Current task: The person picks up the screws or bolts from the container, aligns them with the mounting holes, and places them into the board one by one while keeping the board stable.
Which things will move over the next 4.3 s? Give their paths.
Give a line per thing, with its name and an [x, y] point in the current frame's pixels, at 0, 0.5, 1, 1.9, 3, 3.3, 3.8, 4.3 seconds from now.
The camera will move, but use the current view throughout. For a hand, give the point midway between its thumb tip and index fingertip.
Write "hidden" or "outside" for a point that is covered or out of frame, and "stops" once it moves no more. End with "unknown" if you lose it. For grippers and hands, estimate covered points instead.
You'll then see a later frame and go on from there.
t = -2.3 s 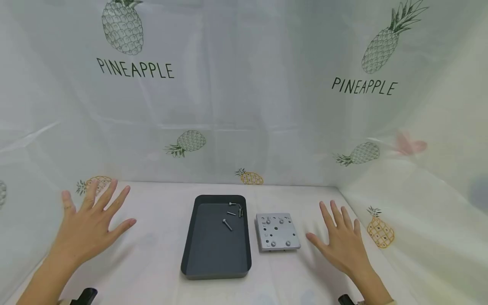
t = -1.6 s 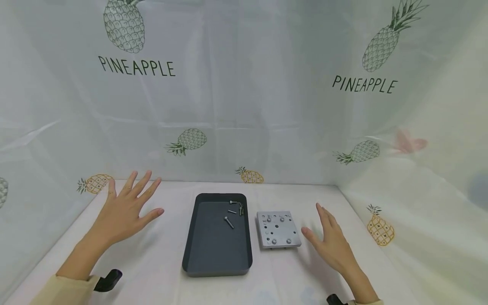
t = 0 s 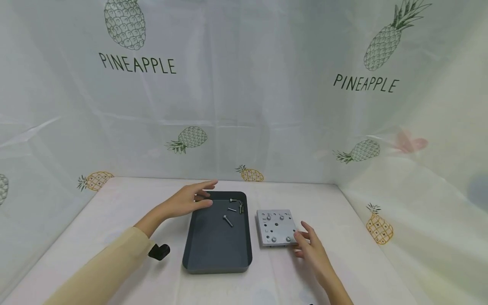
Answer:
long silver bolt: [227, 221] [227, 221] [227, 221] [228, 221] [224, 219] [226, 212] [239, 201] [260, 201]
left hand: [214, 194] [223, 204] [224, 217] [225, 220] [223, 215] [226, 209] [241, 197] [262, 198]

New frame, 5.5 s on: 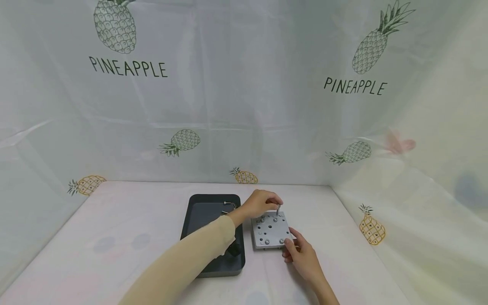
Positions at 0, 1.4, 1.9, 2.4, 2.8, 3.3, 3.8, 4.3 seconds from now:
left hand: [283, 207] [285, 213] [282, 213] [255, 198] [233, 199] [221, 209] [221, 213] [222, 215]

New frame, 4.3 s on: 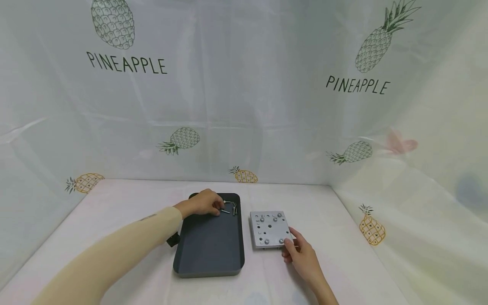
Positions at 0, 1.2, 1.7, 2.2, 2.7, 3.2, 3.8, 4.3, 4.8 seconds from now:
thin silver screw: [225, 212] [224, 210] [225, 204] [241, 197] [260, 203] [267, 211] stops
left hand: [221, 214] [221, 211] [224, 203] [241, 197] [263, 203] [270, 211] [271, 214] stops

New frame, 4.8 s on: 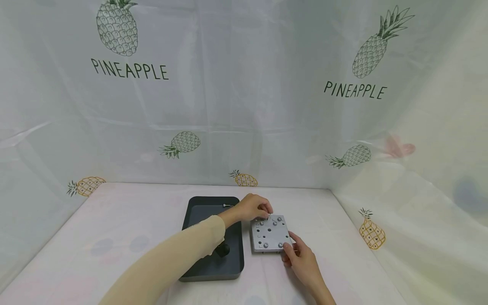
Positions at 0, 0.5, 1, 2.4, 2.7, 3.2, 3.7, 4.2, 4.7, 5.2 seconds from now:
left hand: [272, 217] [271, 217] [271, 218] [263, 212] [243, 201] [232, 211] [232, 214] [231, 216] stops

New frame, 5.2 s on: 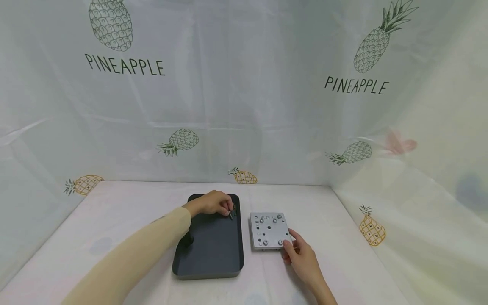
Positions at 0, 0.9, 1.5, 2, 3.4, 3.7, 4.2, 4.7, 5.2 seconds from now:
short silver bolt: [230, 215] [235, 210] [247, 208] [256, 212] [256, 217] stops
left hand: [229, 216] [235, 210] [249, 209] [258, 213] [258, 219] [259, 219] [249, 209] [225, 200] [221, 205]

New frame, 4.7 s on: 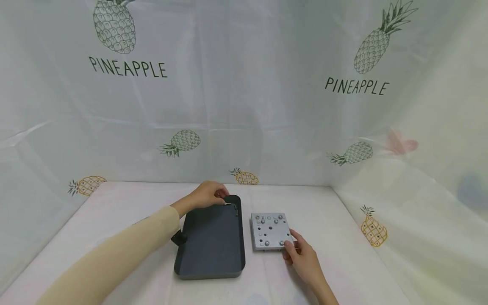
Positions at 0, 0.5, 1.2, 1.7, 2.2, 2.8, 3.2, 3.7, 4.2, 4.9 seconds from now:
short silver screw: [228, 204] [228, 204] [228, 205] [227, 205] [225, 207] [232, 205] [240, 206] [249, 211] [258, 221] [259, 226]
left hand: [226, 201] [222, 205] [224, 210] [225, 209] [223, 207] [232, 204] [241, 205] [252, 211] [262, 220] [262, 228]

